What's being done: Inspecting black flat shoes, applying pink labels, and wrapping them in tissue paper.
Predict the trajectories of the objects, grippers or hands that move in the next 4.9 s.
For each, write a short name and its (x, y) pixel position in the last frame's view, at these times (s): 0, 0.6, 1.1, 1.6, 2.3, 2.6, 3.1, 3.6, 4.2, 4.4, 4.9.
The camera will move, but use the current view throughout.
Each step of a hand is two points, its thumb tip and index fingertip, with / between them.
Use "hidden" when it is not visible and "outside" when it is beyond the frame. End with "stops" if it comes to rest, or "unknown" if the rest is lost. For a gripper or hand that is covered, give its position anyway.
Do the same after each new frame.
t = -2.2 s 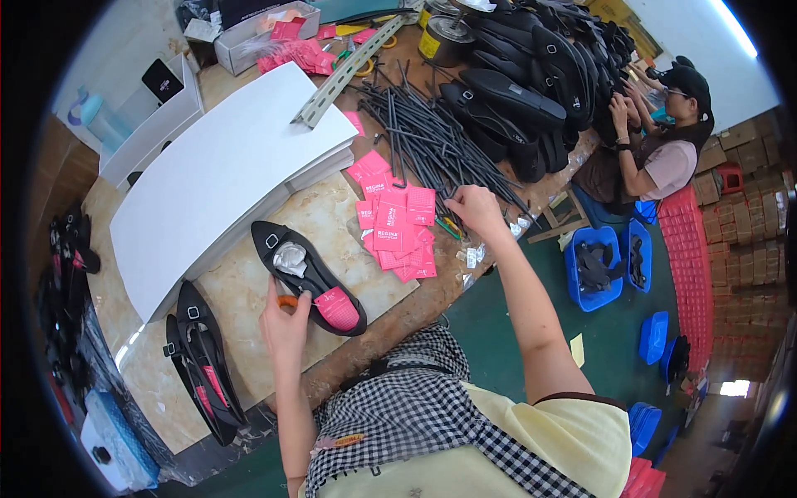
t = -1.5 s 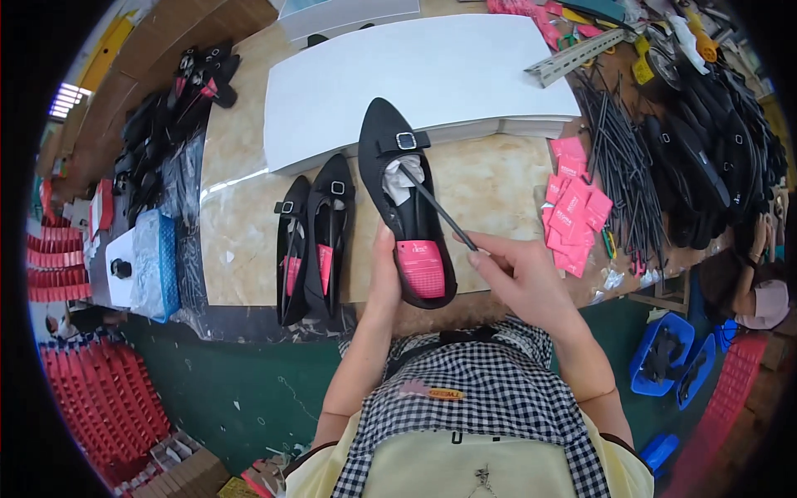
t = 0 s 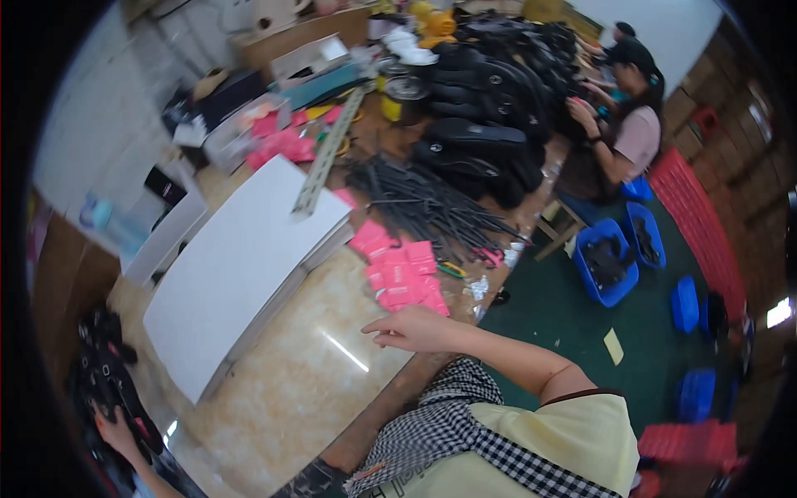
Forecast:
black flat shoe with buckle: hidden hidden (372, 239) (299, 405) (290, 397) stops
black flat shoe with buckle: hidden hidden (406, 224) (328, 391) (323, 370) stops
black flat shoe with buckle: hidden hidden (448, 192) (304, 345) (355, 342) stops
bunch of pink tags: (405, 276) (405, 276) (405, 276) (405, 276) (420, 269) (416, 245) (410, 287) stops
left hand: (167, 365)/(137, 336) (247, 373)/(232, 347) (403, 350)/(358, 309) (305, 424)/(283, 413) (338, 397)/(315, 378) (337, 402)/(317, 386) (340, 404)/(321, 388) (625, 416)/(650, 408) (645, 387)/(662, 368) (659, 377)/(672, 357) (629, 453)/(667, 410)
right hand: (388, 333)/(372, 322) (537, 126)/(557, 110) (468, 258)/(460, 249) (351, 356)/(333, 333) (410, 286)/(405, 251) (429, 244)/(419, 230) (415, 212)/(405, 198) (427, 224)/(422, 223) (384, 209)/(392, 204) (389, 205)/(394, 203) (452, 175)/(441, 166)

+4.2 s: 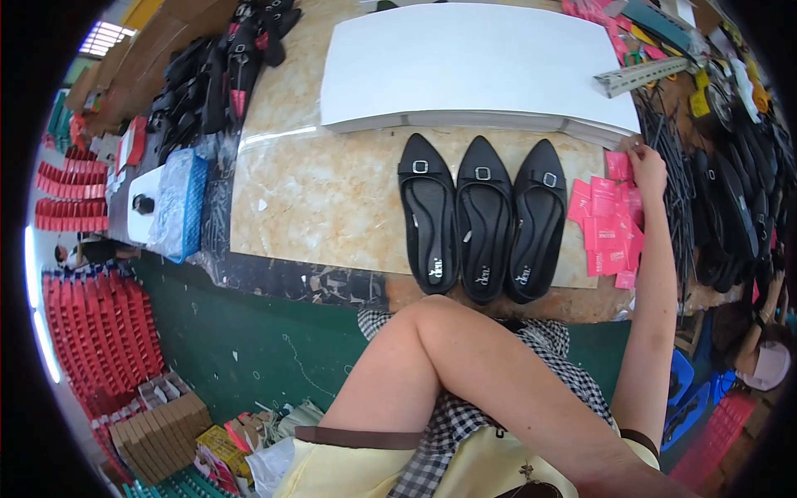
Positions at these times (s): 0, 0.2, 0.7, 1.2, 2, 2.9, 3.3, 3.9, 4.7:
pink hang tag: hidden hidden (672, 193) (592, 191) (612, 197) (554, 252) (557, 252) (567, 230) (567, 230)
pink hang tag: hidden hidden hidden hidden hidden hidden hidden (617, 169) (599, 261)
left hand: outside outside outside (514, 269)/(511, 254) (512, 238)/(503, 237) (516, 229)/(516, 227) (518, 228)/(517, 226) (515, 228)/(515, 215) (584, 275)/(587, 262)
right hand: (629, 148)/(635, 151) (636, 151)/(638, 153) (724, 202)/(723, 186) (539, 216)/(536, 209) (540, 228)/(542, 218) (536, 229)/(533, 226) (534, 228)/(529, 224) (622, 155)/(625, 157) (602, 275)/(602, 256)

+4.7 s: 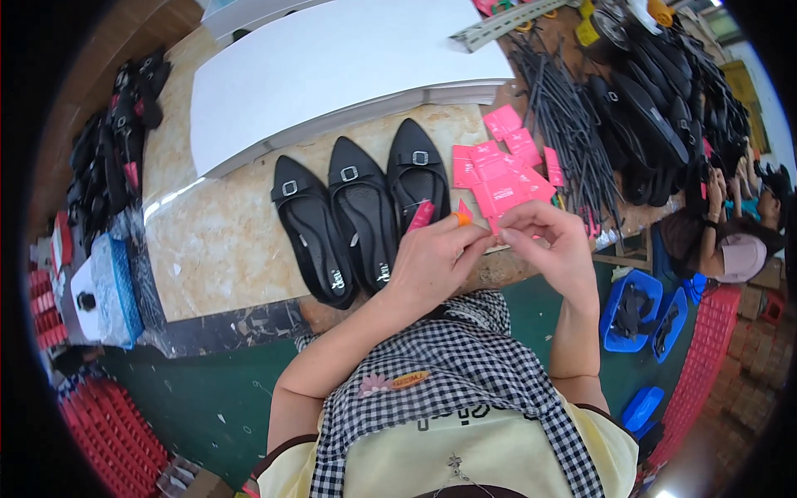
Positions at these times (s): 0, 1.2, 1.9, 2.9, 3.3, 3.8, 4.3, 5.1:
pink hang tag: (496, 224) (454, 230) (407, 262) (383, 261) (384, 265) (391, 238) stops
pink hang tag: (553, 166) (553, 166) (553, 166) (553, 166) (553, 166) (554, 166) (443, 169) (417, 237)
left hand: (484, 243)/(485, 228) (356, 251)/(348, 237) (326, 218)/(341, 230) (356, 239)/(357, 235) (356, 238)/(357, 234) (341, 230)/(337, 208) (437, 213)/(436, 186) (415, 255)/(414, 257)
right hand: (503, 238)/(496, 218) (373, 238)/(374, 236) (375, 250)/(375, 243) (370, 234)/(376, 228) (367, 238)/(374, 231) (548, 168)/(558, 167) (462, 174)/(449, 158) (389, 198)/(384, 195)

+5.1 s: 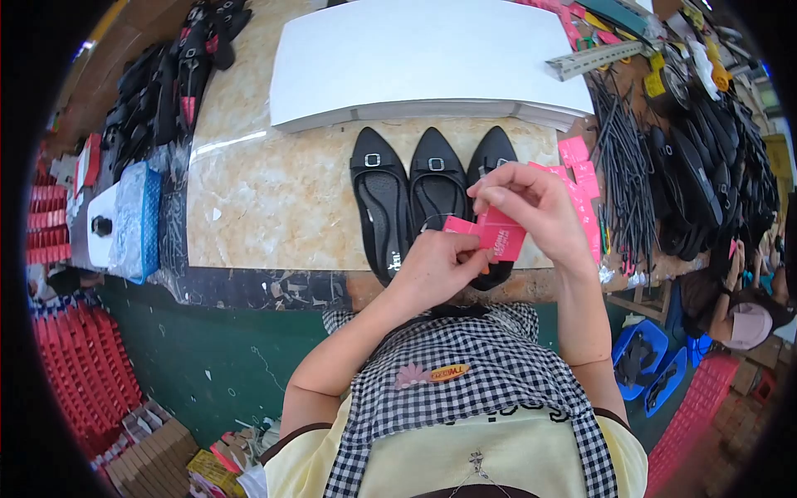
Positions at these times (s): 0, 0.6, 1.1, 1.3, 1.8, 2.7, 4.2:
pink hang tag: (501, 234) (443, 163) (448, 177) (445, 182) (444, 176) (418, 240) (398, 231)
left hand: (483, 252)/(479, 254) (376, 228)/(363, 214) (369, 222)/(365, 219) (371, 225)/(365, 218) (363, 230)/(362, 234) (361, 214)/(364, 203) (348, 226)/(337, 210)
right hand: (486, 192)/(478, 189) (400, 209)/(400, 206) (397, 213)/(400, 213) (386, 217)/(387, 216) (392, 207)/(393, 204) (387, 222)/(382, 219) (444, 203)/(443, 174)

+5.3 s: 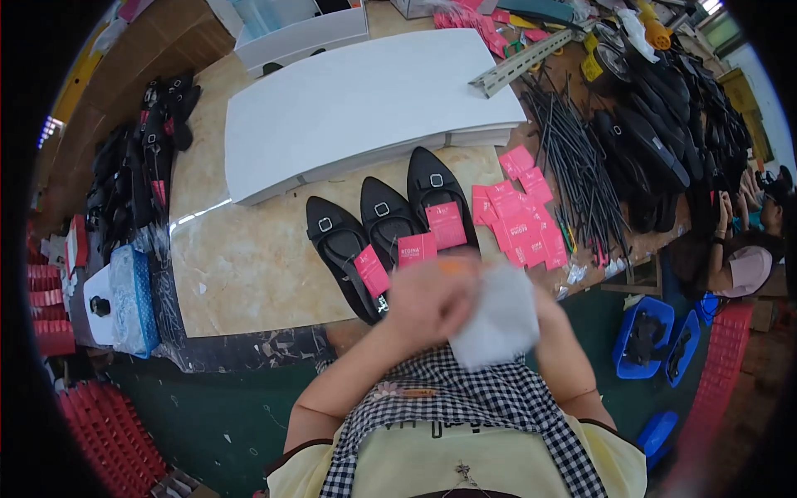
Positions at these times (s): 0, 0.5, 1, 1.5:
white tissue paper: (494, 316) (445, 228) (430, 202) hidden
left hand: (450, 253)/(447, 237) (488, 306)/(465, 269) (480, 306)/(452, 279) (450, 203)/(440, 198)
right hand: (483, 259)/(476, 226) (453, 232)/(439, 208) (441, 201)/(449, 165) (509, 212)/(497, 188)

